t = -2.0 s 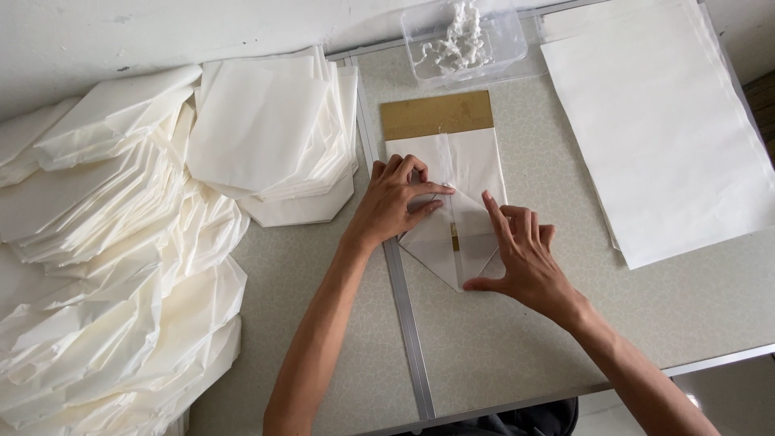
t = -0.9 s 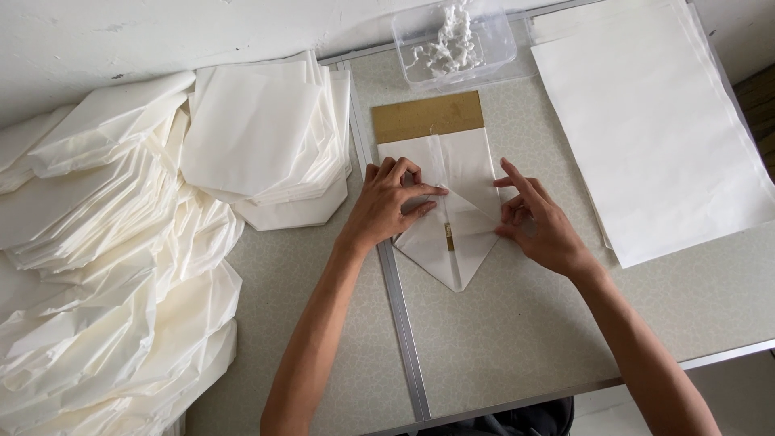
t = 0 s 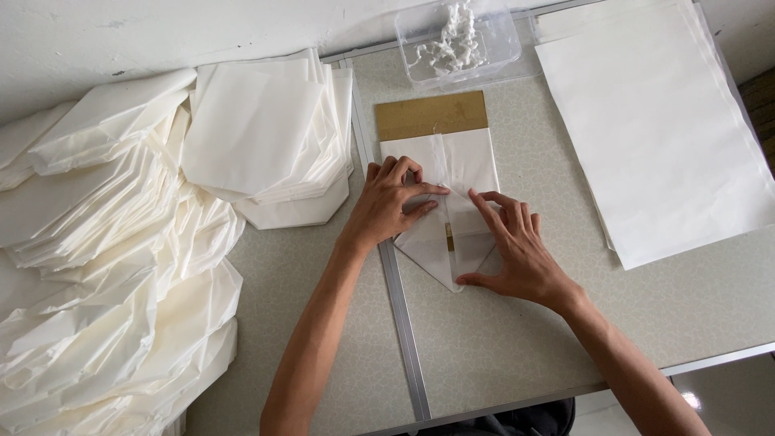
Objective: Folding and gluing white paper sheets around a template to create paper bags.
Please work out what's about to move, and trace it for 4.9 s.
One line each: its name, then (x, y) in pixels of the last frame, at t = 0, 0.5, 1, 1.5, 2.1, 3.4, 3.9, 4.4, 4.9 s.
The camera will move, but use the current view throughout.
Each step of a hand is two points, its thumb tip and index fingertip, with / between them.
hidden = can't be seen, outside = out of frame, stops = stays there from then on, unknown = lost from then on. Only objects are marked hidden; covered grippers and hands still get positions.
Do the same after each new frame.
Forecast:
left hand: (438, 203)/(444, 192) (437, 202)/(444, 189) (438, 202)/(444, 190) (434, 199)/(442, 190) (431, 198)/(443, 187) (422, 191)/(440, 189) (419, 191)/(440, 185) (421, 187)/(440, 178) (426, 219)/(427, 200)
right hand: (458, 287)/(471, 191) (475, 239)/(470, 195) (460, 237)/(457, 203) (476, 182)/(468, 155) (445, 95)/(462, 24) (449, 149)/(439, 102) (456, 202)/(432, 203) (472, 182)/(458, 169) (472, 214)/(468, 133)

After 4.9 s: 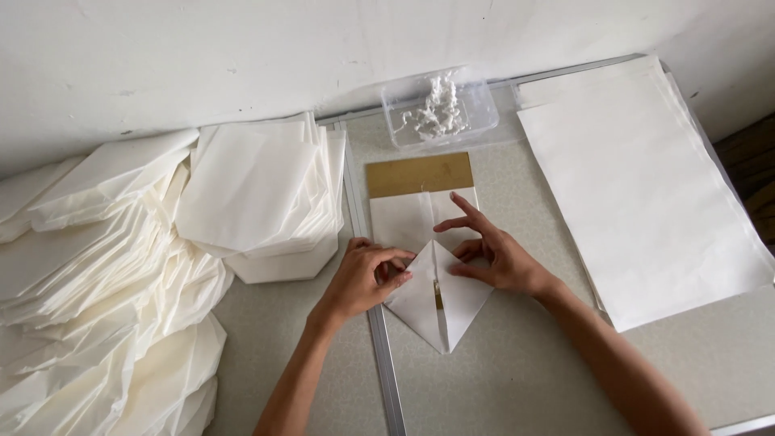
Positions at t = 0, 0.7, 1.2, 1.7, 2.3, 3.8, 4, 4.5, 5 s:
left hand: (413, 277)/(414, 257) (413, 286)/(411, 265) (420, 291)/(413, 275) (415, 280)/(416, 270) (417, 287)/(414, 274) (435, 275)/(429, 281) (442, 289)/(433, 281) (452, 312)/(435, 282) (451, 312)/(434, 282)
right hand: (458, 272)/(453, 194) (460, 284)/(455, 219) (461, 283)/(452, 224) (461, 280)/(450, 233) (459, 272)/(454, 228) (460, 280)/(446, 244) (457, 287)/(445, 249) (457, 289)/(446, 252) (468, 279)/(447, 232)

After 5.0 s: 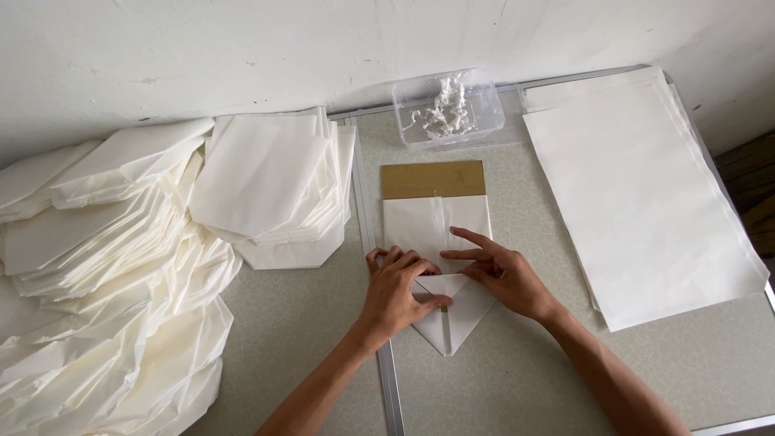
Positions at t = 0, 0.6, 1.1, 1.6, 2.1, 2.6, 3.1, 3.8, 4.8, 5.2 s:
left hand: (451, 305)/(436, 276) (451, 307)/(437, 274) (455, 295)/(438, 276) (426, 270)/(438, 260) (434, 280)/(439, 260) (439, 277)/(433, 272) (433, 271)/(430, 275) (430, 268)/(430, 269) (428, 282)/(434, 248) (436, 293)/(435, 266)
right hand: (469, 274)/(451, 228) (456, 288)/(468, 211) (450, 288)/(460, 219) (447, 289)/(457, 221) (454, 288)/(455, 220) (450, 282)/(449, 233) (453, 268)/(446, 233) (457, 267)/(445, 240) (465, 285)/(453, 222) (456, 293)/(444, 232)

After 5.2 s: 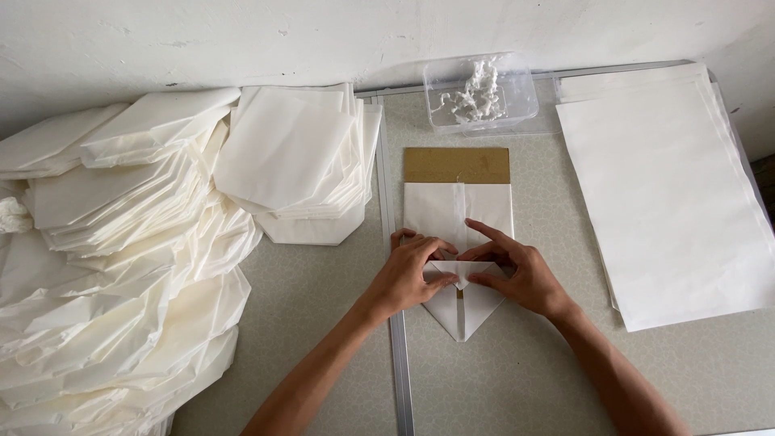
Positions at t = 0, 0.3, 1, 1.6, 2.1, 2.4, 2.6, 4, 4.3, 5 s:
partly folded white paper bag: (459, 252) (459, 252) (459, 247) (458, 240) (456, 240) (456, 239) (456, 240) (450, 238) stops
left hand: (453, 280)/(454, 254) (441, 261)/(452, 256) (457, 267)/(462, 247) (461, 281)/(453, 255) (472, 327)/(472, 311) (466, 329)/(471, 314) (451, 322)/(462, 320) (426, 305)/(430, 296) (428, 306)/(428, 295) (427, 289)/(420, 289)
right hand: (474, 281)/(467, 219) (487, 271)/(467, 223) (474, 260)/(468, 224) (464, 333)/(452, 239) (476, 294)/(466, 235) (476, 301)/(463, 237) (474, 299)/(462, 238) (472, 307)/(455, 249) (475, 298)/(455, 248) (471, 296)/(452, 261)

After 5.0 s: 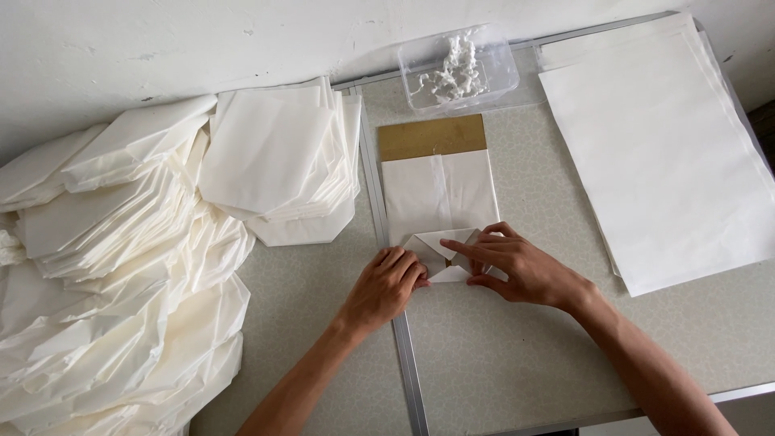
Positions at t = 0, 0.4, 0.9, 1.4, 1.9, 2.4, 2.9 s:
left hand: (425, 276)/(418, 278) (428, 279)/(414, 285) (430, 286)/(419, 287) (426, 285)/(433, 264) (428, 290)/(427, 283) (436, 298)/(430, 287) (433, 284)/(428, 279)
right hand: (468, 279)/(445, 246) (472, 277)/(449, 236) (474, 279)/(453, 242) (476, 283)/(453, 256) (478, 279)/(453, 234) (473, 282)/(452, 240) (471, 280)/(455, 225)

